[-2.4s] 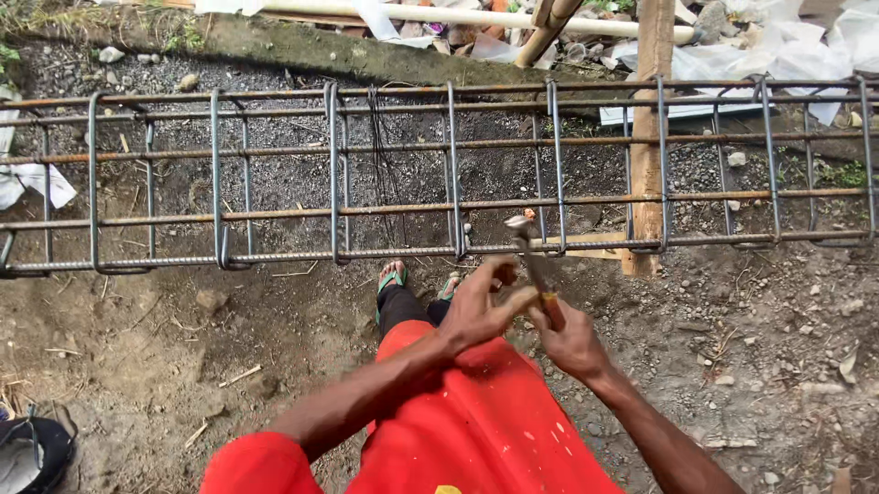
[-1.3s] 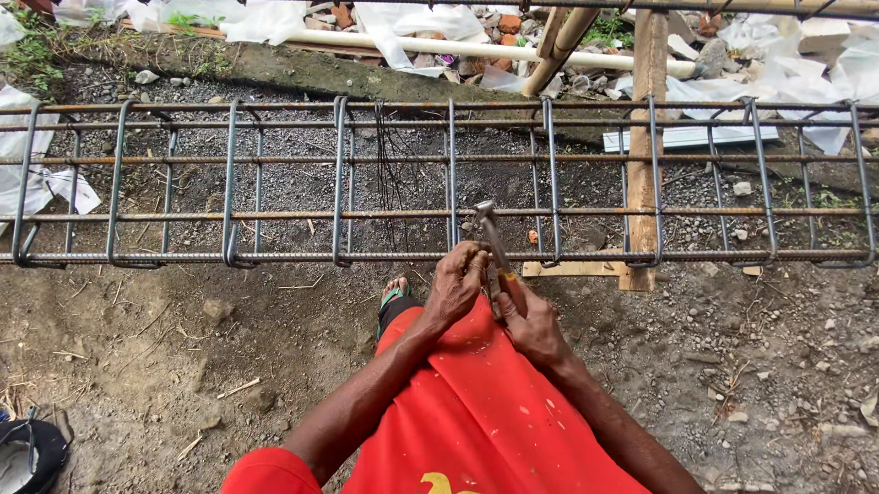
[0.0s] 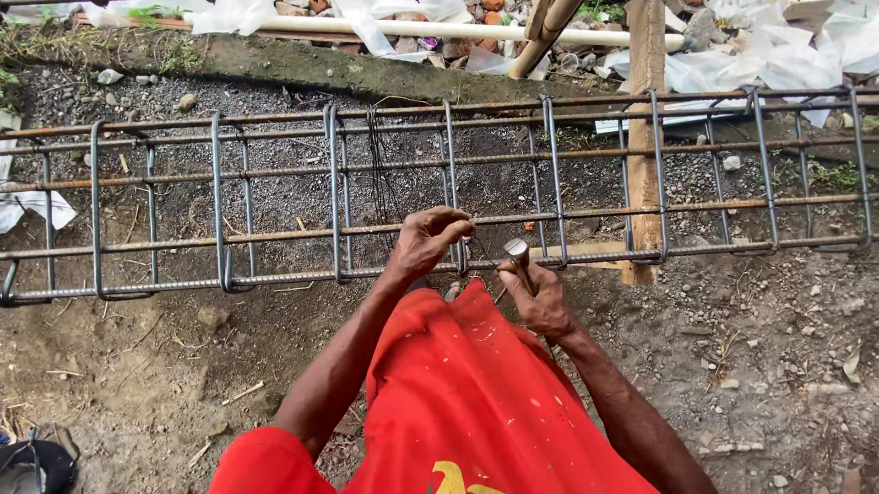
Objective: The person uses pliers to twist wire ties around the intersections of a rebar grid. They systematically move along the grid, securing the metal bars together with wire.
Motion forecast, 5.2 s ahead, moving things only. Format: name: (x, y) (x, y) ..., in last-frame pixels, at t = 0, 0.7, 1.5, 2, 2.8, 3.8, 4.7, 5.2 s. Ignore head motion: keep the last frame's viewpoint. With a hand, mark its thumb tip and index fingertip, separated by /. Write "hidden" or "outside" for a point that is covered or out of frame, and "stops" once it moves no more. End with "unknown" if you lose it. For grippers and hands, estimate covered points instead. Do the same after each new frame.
red-handled steel pliers: (527, 281) (500, 244) (488, 241) (484, 240) (489, 227) (493, 233) (492, 243) (496, 242)
thin dark tie wire strand: (488, 250) (467, 232) (455, 217) (453, 218) (456, 214) (456, 216) (466, 217) (469, 216)
left hand: (468, 222)/(473, 218) (451, 208)/(445, 228) (436, 184)/(442, 200) (437, 189)/(442, 206) (443, 194)/(446, 202) (441, 201)/(445, 204) (469, 201)/(455, 162) (466, 205)/(469, 197)
right hand: (499, 271)/(496, 271) (498, 258)/(495, 248) (473, 235)/(468, 238) (470, 235)/(466, 238) (463, 220)/(463, 225) (475, 232)/(474, 233) (481, 234)/(474, 234) (476, 239)/(474, 242)

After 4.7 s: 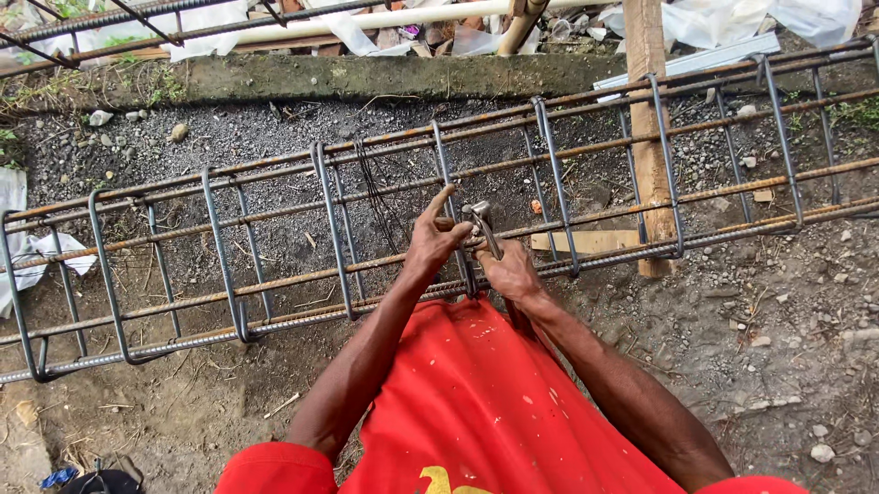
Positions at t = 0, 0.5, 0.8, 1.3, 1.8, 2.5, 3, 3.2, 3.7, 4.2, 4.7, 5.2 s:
left hand: (471, 227)/(452, 186) (468, 229)/(471, 219) (468, 224)/(464, 239) (453, 215)/(458, 236) (456, 271)/(459, 272) (451, 265)/(449, 256) (455, 249)/(450, 244) (450, 245)/(448, 244) (443, 231)/(438, 211) (441, 232)/(442, 222) (444, 256)/(447, 242) (457, 241)/(457, 244)
right hand: (487, 255)/(480, 253) (483, 261)/(482, 262) (481, 261)/(475, 260) (482, 261)/(476, 258) (468, 252)/(475, 253) (469, 249)/(484, 236) (472, 248)/(485, 237) (473, 254)/(487, 241) (471, 250)/(477, 246) stops

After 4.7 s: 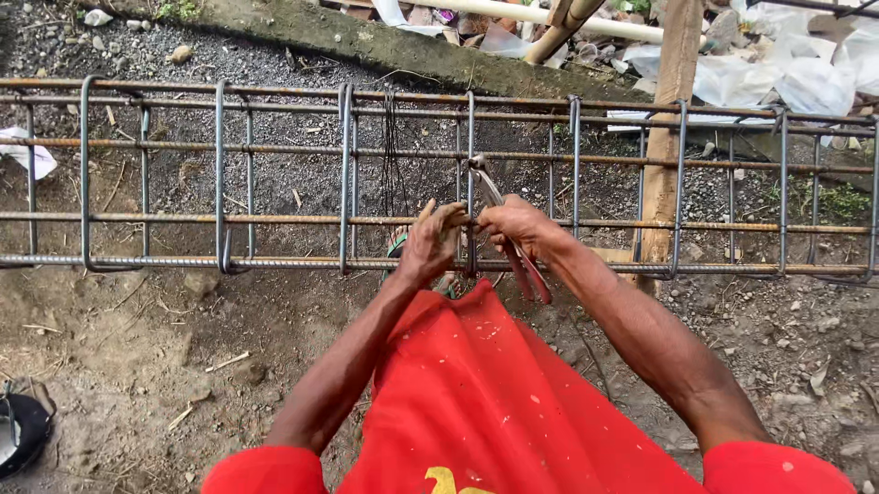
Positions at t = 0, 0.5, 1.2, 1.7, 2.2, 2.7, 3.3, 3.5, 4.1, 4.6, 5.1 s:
red-handled steel pliers: (508, 225) (509, 224) (498, 186) (502, 239) (551, 222) (561, 210) (562, 216) (562, 220) (562, 202) (558, 196) (553, 197)
thin dark tie wire strand: (471, 222) (476, 220) (473, 214) (474, 228) (517, 248) (535, 260) hidden hidden hidden hidden hidden
left hand: (457, 225)/(464, 212) (472, 214)/(471, 217) (475, 225)/(469, 225) (471, 225)/(471, 223) (475, 219)/(477, 221) (473, 214)/(477, 217) (517, 248)/(522, 212) (522, 222)/(525, 214) (510, 225)/(512, 212) (525, 207)/(539, 171) (521, 215)/(530, 191)
right hand: (478, 227)/(480, 222) (481, 221)/(484, 216) (482, 193)/(484, 200) (474, 238)/(475, 247) (519, 235)/(516, 211) (554, 221)/(535, 221) (543, 227)/(549, 233) (550, 240)/(525, 209) (574, 204)/(545, 184) (574, 200)/(587, 215) (579, 190)/(548, 168)

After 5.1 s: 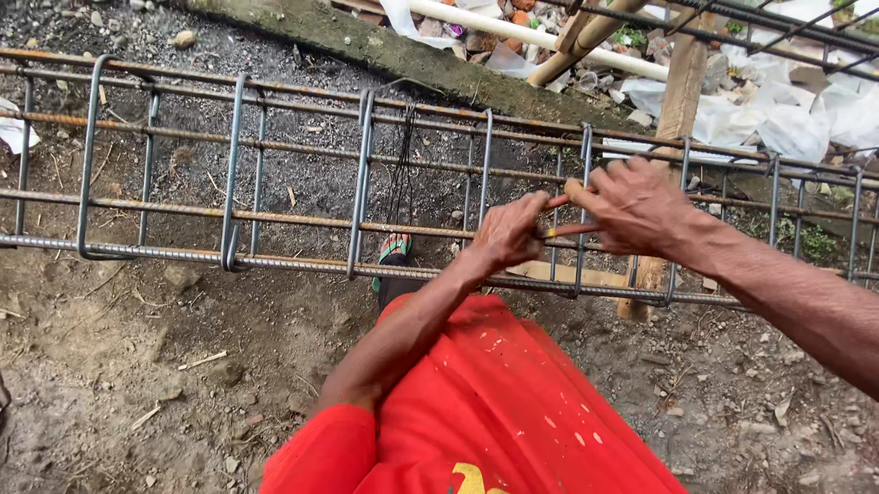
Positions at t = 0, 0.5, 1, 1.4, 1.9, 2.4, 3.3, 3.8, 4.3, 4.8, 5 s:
red-handled steel pliers: (570, 217) (571, 210) (565, 207) (573, 235) (576, 258) (540, 311) (636, 204) (545, 192) (562, 203) (540, 195) (523, 171)
thin dark tie wire strand: hidden hidden hidden hidden hidden (515, 287) (543, 225) (501, 164) (526, 155) (508, 153) (499, 139)
left hand: (534, 231)/(545, 209) (558, 227)/(557, 210) (551, 226)/(554, 195) (559, 239)/(568, 224) (558, 248)/(559, 246) (534, 292)/(542, 293) (501, 212)/(484, 223) (472, 157)/(461, 161) (508, 118)/(502, 128) (496, 112)/(471, 126) (485, 109)/(473, 126)
right hand: (599, 212)/(569, 188) (572, 230)/(582, 209) (599, 218)/(585, 185) (603, 251)/(609, 240) (580, 273)/(599, 259) (547, 276)/(502, 300) (603, 199)/(609, 190) (525, 174)/(523, 182) (544, 183)/(534, 182) (533, 166)/(533, 165) (513, 145)/(512, 145)

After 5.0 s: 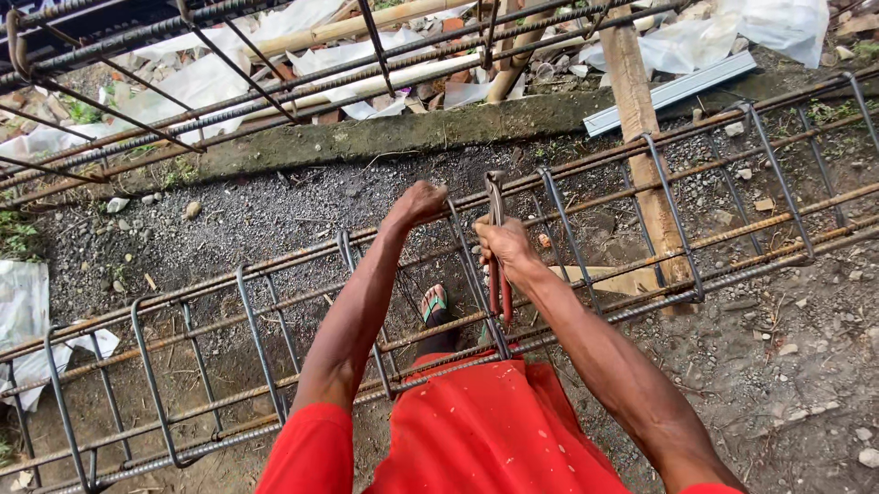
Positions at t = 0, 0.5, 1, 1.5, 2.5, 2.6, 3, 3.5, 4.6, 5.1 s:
red-handled steel pliers: (497, 246) (489, 237) (481, 226) (485, 228) (480, 219) (482, 222) (480, 207) (472, 192) stops
thin dark tie wire strand: (466, 218) (456, 211) (453, 201) (456, 206) (441, 203) (441, 207) (440, 205) (438, 209) (446, 205) (443, 204)
left hand: (444, 193)/(441, 209) (444, 179)/(445, 177) (438, 169)/(446, 177) (442, 174)/(452, 187) (424, 199)/(431, 202) (428, 206)/(432, 206) (417, 208)/(420, 207) (425, 216)/(426, 223) (438, 211)/(439, 213) (436, 199)/(432, 180)
right hand: (478, 228)/(478, 226) (469, 228)/(467, 225) (463, 216)/(466, 215) (475, 217)/(474, 222) (449, 197)/(460, 207) (451, 203)/(472, 207) (453, 208)/(461, 215) (457, 202)/(466, 204) stops

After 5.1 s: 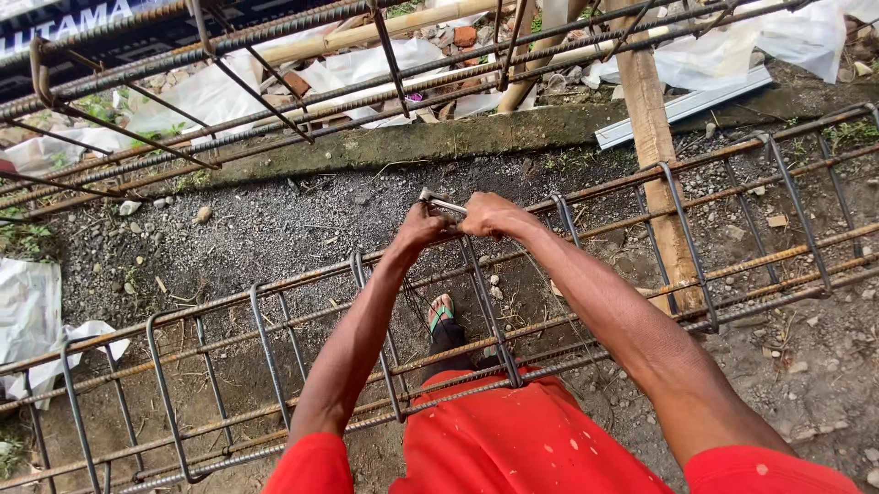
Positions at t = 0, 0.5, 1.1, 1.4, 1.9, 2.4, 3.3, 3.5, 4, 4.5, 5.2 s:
red-handled steel pliers: (481, 217) (502, 214) (476, 193) (458, 176) (506, 209) (513, 196) (519, 168) (522, 168) (535, 195) (511, 174) (503, 169)
thin dark tie wire strand: (455, 226) (466, 222) (453, 220) (442, 206) (467, 227) (469, 213) (454, 223) (464, 220) hidden hidden hidden
left hand: (448, 223)/(444, 203) (456, 220)/(446, 190) (461, 233)/(448, 217) (468, 223)/(433, 216) (454, 222)/(446, 220) (460, 211)/(461, 202) (442, 206)/(431, 191) (457, 196)/(453, 182) (507, 209)/(493, 179) (501, 210)/(497, 196) (517, 194)/(501, 200)
right hand: (474, 228)/(476, 230) (482, 227)/(487, 228) (453, 223)/(462, 217) (447, 193)/(453, 196) (490, 232)/(494, 232) (482, 203)/(482, 196) (517, 182)/(507, 180) (515, 175)/(512, 176) (517, 225)/(531, 210) (523, 168)/(515, 157) (516, 160)/(510, 146)

